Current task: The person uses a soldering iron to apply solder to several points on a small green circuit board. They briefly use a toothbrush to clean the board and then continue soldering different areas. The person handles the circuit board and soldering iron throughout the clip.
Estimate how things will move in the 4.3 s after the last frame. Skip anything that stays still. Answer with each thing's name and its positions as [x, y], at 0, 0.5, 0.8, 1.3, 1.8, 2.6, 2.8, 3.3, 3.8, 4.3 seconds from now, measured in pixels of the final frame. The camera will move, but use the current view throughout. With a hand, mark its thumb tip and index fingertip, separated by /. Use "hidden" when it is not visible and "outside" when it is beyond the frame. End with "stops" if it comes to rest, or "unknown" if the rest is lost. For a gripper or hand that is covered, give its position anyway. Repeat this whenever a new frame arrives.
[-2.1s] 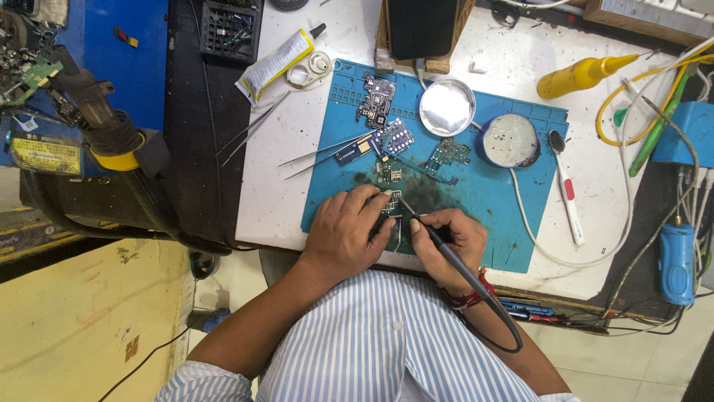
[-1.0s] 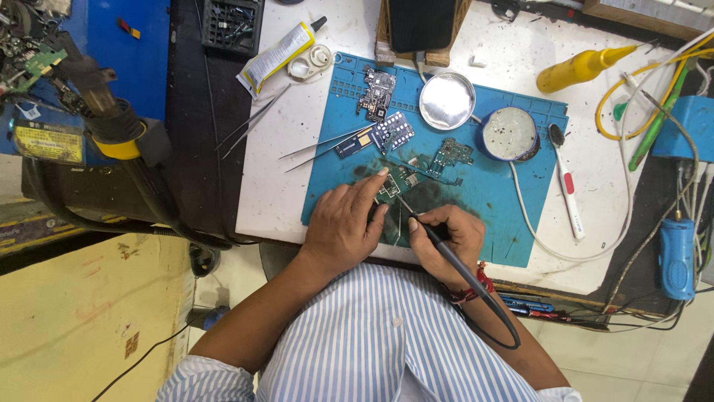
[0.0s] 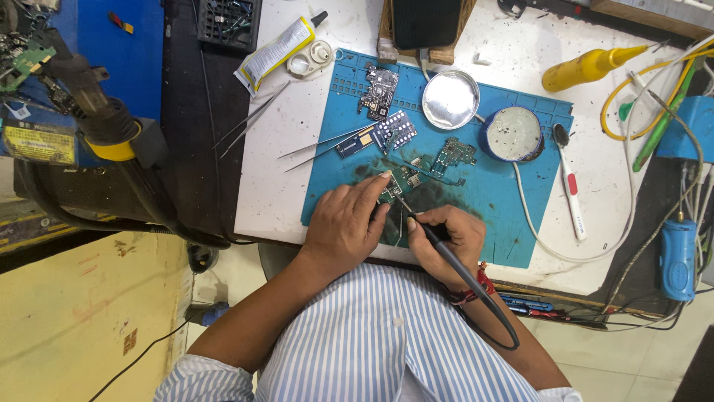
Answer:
left hand: [384, 209]/[384, 172] [385, 208]/[384, 170] [386, 208]/[383, 170] [356, 277]/[371, 265] [387, 257]/[392, 241] [388, 250]/[391, 229] [390, 250]/[394, 228] [380, 264]/[381, 242] [382, 212]/[374, 174] [382, 212]/[377, 175]

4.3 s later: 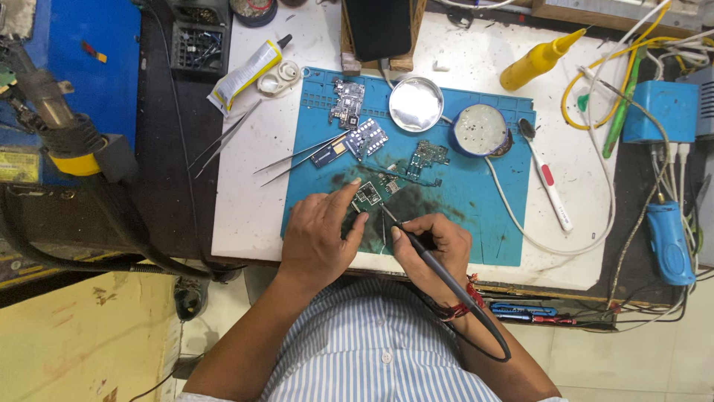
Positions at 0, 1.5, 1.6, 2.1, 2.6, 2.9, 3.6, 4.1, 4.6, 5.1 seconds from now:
soldering iron: [424, 252] [421, 259] [426, 255] [430, 255] [428, 256] [426, 256] [441, 256] [462, 273] [444, 275] [427, 261]
small green circuit board with metal shield frames: [375, 192] [376, 193] [375, 194] [377, 195] [377, 196] [377, 196] [382, 200] [385, 203] [383, 211] [385, 212]
left hand: [363, 219]/[354, 180] [366, 221]/[355, 183] [366, 221]/[355, 183] [365, 221]/[355, 185] [365, 222]/[357, 186] [365, 222]/[357, 186] [377, 242]/[366, 201] [370, 225]/[394, 183] [373, 229]/[361, 199] [369, 231]/[364, 212]
right hand: [397, 231]/[408, 228] [395, 233]/[405, 230] [401, 227]/[412, 226] [405, 226]/[414, 224] [402, 224]/[414, 223] [401, 225]/[413, 225] [415, 224]/[426, 222] [433, 237]/[442, 240] [416, 240]/[425, 238] [397, 233]/[408, 233]

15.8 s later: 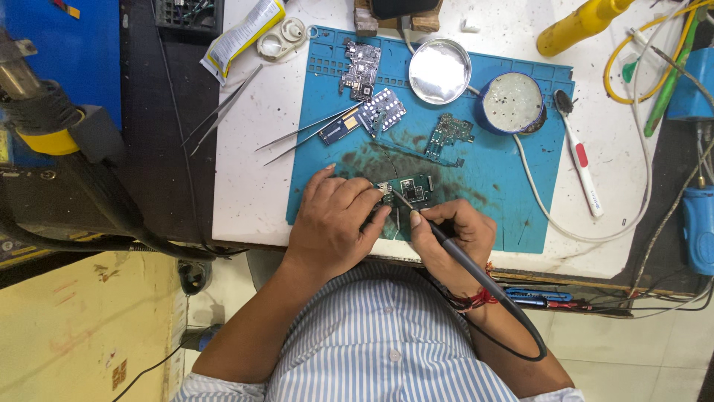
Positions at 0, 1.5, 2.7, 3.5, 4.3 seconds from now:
soldering iron: [447, 243] [446, 242] [426, 242] [444, 242] [445, 243]
small green circuit board with metal shield frames: [402, 191] [401, 190] [387, 191] [384, 180] [385, 180]
left hand: [385, 213]/[377, 192] [385, 212]/[377, 192] [364, 233]/[378, 222] [368, 197]/[373, 171] [371, 207]/[382, 192]
right hand: [416, 214]/[425, 216] [415, 212]/[425, 212] [400, 218]/[411, 190] [418, 213]/[424, 205] [414, 214]/[423, 213]

